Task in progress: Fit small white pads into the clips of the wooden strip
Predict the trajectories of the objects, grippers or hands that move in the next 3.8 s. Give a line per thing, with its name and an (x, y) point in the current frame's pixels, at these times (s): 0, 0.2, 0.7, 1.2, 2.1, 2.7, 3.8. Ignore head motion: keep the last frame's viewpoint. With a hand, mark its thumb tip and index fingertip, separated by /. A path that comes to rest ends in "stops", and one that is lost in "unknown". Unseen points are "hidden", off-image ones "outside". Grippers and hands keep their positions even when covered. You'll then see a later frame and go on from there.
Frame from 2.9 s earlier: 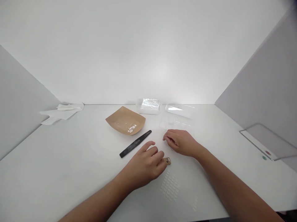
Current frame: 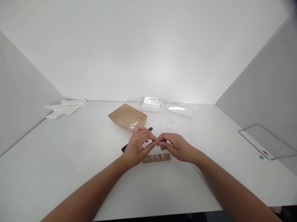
brown paper tray: (128, 117) (128, 117) (128, 117) (128, 117) (130, 116) (143, 110) (149, 114)
small white pad: (158, 141) (158, 141) (163, 133) (167, 129) (166, 131) (165, 133) (164, 134)
left hand: (157, 141)/(158, 144) (157, 141)/(158, 143) (140, 128)/(143, 128) (146, 136)/(145, 134) (133, 125)/(134, 128) (139, 127)/(144, 128) (140, 130)/(147, 133)
right hand: (160, 143)/(160, 147) (161, 141)/(160, 147) (166, 134)/(168, 141) (170, 130)/(170, 134) (169, 131)/(169, 135) (168, 133)/(167, 136) (168, 134)/(167, 137)

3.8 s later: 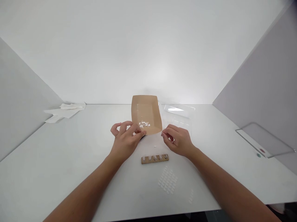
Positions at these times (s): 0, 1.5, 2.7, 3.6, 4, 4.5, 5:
brown paper tray: (146, 115) (126, 117) stops
left hand: (138, 131)/(144, 134) (135, 134)/(142, 137) (142, 137)/(144, 139) (144, 137)/(145, 138) (143, 139)/(145, 139) stops
right hand: (165, 135)/(165, 138) (164, 136)/(164, 140) (164, 136)/(164, 139) (164, 141)/(164, 147) (162, 144)/(165, 151) (161, 148)/(163, 151) (160, 154)/(162, 154)

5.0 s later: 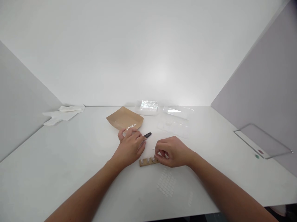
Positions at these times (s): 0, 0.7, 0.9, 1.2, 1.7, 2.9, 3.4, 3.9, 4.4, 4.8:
left hand: (143, 142)/(145, 143) (144, 142)/(146, 143) (144, 142)/(146, 143) (144, 142)/(146, 143) (144, 143)/(146, 144) (142, 139)/(145, 143) (134, 141)/(146, 138) (133, 143)/(145, 135) (140, 140)/(144, 138) (141, 140)/(144, 139)
right hand: (159, 156)/(161, 156) (158, 155)/(158, 156) (157, 156)/(157, 156) (157, 154)/(157, 154) (156, 153)/(157, 153) (151, 161)/(150, 160) (149, 165)/(145, 165) (152, 158)/(151, 159) (152, 160)/(146, 163) (155, 156)/(150, 160)

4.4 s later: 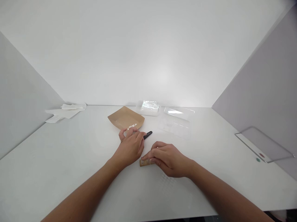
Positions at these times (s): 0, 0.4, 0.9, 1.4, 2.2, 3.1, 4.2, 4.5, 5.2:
right hand: (153, 160)/(146, 163) (155, 156)/(151, 160) (155, 159)/(150, 163) (155, 158)/(151, 162) (152, 161)/(147, 165) (157, 156)/(156, 159) (161, 148)/(160, 153) (163, 146)/(161, 150) (162, 144)/(158, 148)

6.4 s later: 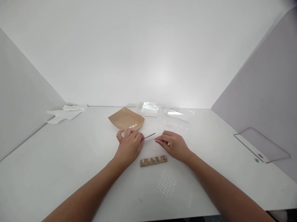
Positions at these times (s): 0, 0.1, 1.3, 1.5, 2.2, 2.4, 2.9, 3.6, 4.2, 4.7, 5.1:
black nail file: (141, 141) (142, 139) (146, 143) (146, 143) (146, 143) (147, 143) (147, 142) (146, 139) (146, 141) stops
small white pad: (155, 139) (157, 138) (158, 137) (156, 139) (159, 136) (157, 139) (159, 137) (160, 135) stops
left hand: (140, 139)/(142, 141) (142, 137)/(143, 140) (148, 141)/(150, 141) stops
right hand: (158, 140)/(157, 143) (159, 138)/(163, 144) (160, 139)/(168, 146) (159, 140)/(167, 147) (161, 138)/(169, 145) (160, 141)/(167, 147) (161, 139)/(168, 146) stops

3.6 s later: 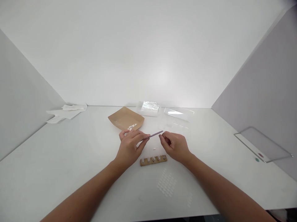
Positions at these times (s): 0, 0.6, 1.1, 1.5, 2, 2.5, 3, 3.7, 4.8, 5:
black nail file: (146, 139) (146, 140) (145, 141) (145, 142) (146, 142) (146, 143) (146, 143) stops
left hand: (146, 138)/(149, 138) (147, 139)/(149, 139) (147, 140)/(149, 140) (147, 140)/(149, 140) (148, 140)/(150, 141) (147, 140)/(150, 140) (147, 141)/(150, 141) (150, 144)/(152, 143) (149, 144)/(155, 136) (149, 144)/(155, 136)

